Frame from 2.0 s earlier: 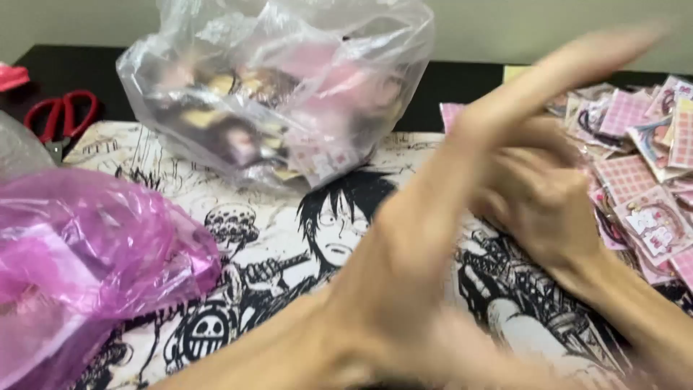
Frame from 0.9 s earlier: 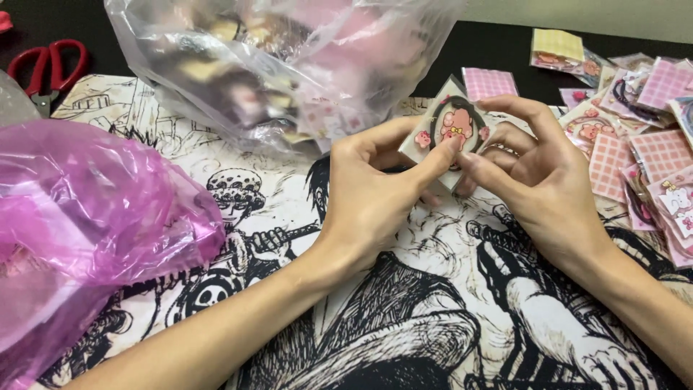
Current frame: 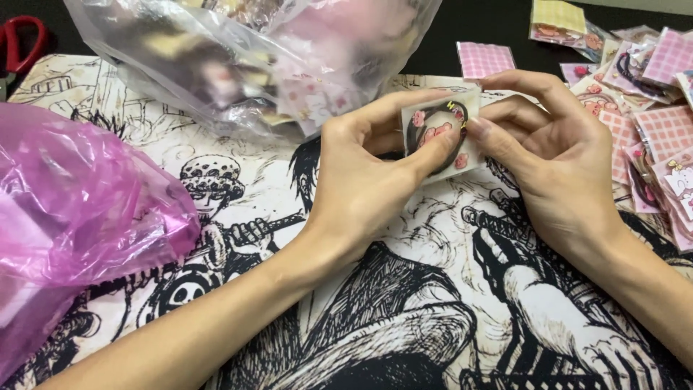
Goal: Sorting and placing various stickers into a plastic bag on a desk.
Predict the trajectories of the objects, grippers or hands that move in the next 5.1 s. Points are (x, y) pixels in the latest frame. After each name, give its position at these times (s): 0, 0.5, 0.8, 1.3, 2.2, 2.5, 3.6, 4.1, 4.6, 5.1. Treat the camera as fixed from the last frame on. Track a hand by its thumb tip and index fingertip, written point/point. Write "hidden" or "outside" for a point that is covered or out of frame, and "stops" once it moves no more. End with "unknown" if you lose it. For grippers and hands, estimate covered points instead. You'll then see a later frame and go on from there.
yellow gingham sticker packet: (442, 134) (442, 124) (462, 133) (433, 128) (453, 127) (457, 121) (448, 127) (446, 124) (453, 114) (455, 112)
black looped cord: (437, 136) (438, 124) hidden hidden hidden hidden hidden hidden hidden (517, 111)
left hand: (459, 139)/(451, 94) (455, 130)/(451, 101) (476, 149)/(475, 116) (446, 125)/(431, 89) (477, 156)/(469, 117) (479, 153)/(470, 112) (453, 129)/(449, 114) (443, 123)/(436, 109) (430, 117)/(423, 103) (427, 117)/(425, 103)
right hand: (474, 132)/(486, 82) (506, 108)/(479, 98) (538, 87)/(485, 115) (475, 139)/(472, 108) (460, 153)/(459, 115) (464, 147)/(462, 109) (472, 131)/(475, 98) (486, 124)/(487, 89) (514, 118)/(492, 104) (505, 106)/(496, 129)

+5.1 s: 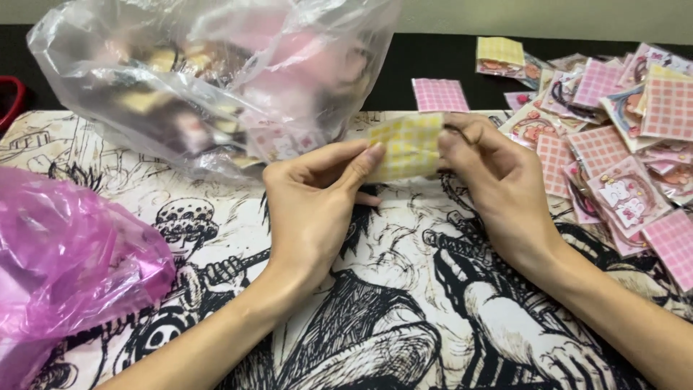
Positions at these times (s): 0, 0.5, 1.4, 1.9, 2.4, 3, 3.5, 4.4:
yellow gingham sticker packet: (406, 147) (405, 150) (414, 160) (420, 166) (405, 192) (397, 217) (396, 199) (410, 217)
black looped cord: (459, 143) (481, 161) hidden hidden hidden hidden hidden (442, 216)
left hand: (379, 154)/(378, 141) (388, 158)/(364, 110) (397, 164)/(359, 99) (404, 168)/(374, 106) (402, 161)/(409, 148) (396, 163)/(402, 154) (396, 167)/(386, 133) (433, 193)/(429, 169)
right hand: (448, 140)/(444, 159) (467, 133)/(466, 129) (443, 154)/(428, 184) (434, 162)/(421, 185) (425, 186)/(415, 190) (415, 194)/(401, 209) (429, 166)/(418, 186) (436, 159)/(438, 148)

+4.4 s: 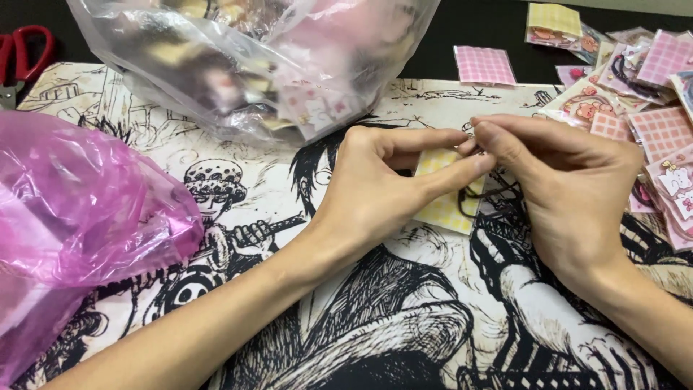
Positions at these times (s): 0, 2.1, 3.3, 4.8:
yellow gingham sticker packet: (449, 190) (438, 164) (433, 157) (462, 101)
black looped cord: (485, 190) (450, 149) (449, 147) (479, 110)
left hand: (484, 161)/(476, 138) (426, 133)/(439, 114) (428, 129)/(436, 114) outside

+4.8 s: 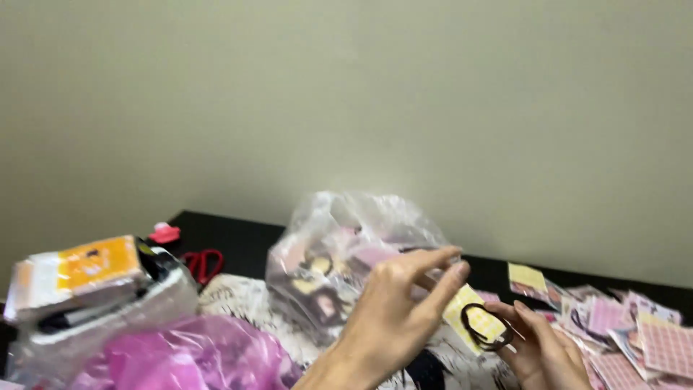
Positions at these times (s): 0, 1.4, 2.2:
clear plastic bag of packets: (352, 265) (369, 261) (369, 252)
left hand: (468, 271)/(465, 253) (324, 233)/(314, 227) (293, 224)/(295, 218)
right hand: (520, 304)/(495, 309) (368, 208)/(363, 213) (457, 247)/(452, 239)

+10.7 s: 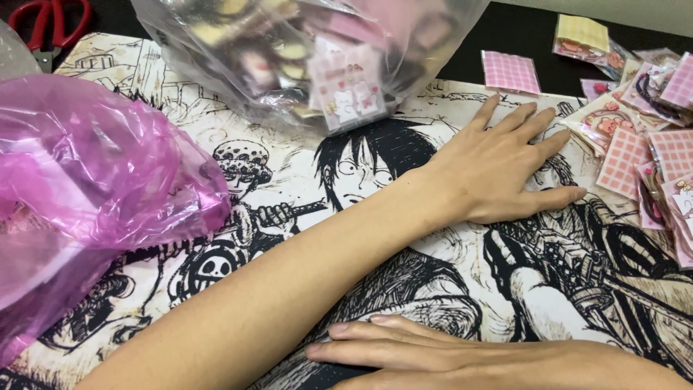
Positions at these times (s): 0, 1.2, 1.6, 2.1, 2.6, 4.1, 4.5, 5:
pink bunny sticker packet: hidden hidden hidden hidden hidden (462, 161) (450, 152) (486, 153)
left hand: (583, 196)/(572, 131) (526, 115)/(547, 99) (523, 110)/(542, 94) (526, 111)/(547, 92) (495, 148)/(525, 123) (461, 174)/(465, 79) (459, 159)/(454, 89) (481, 204)/(507, 125)
right hand: outside (532, 131)/(539, 100) (542, 128)/(556, 94) (584, 162)/(565, 111) (591, 175)/(563, 104) (484, 163)/(494, 101) (474, 167)/(478, 111) (512, 146)/(508, 97)

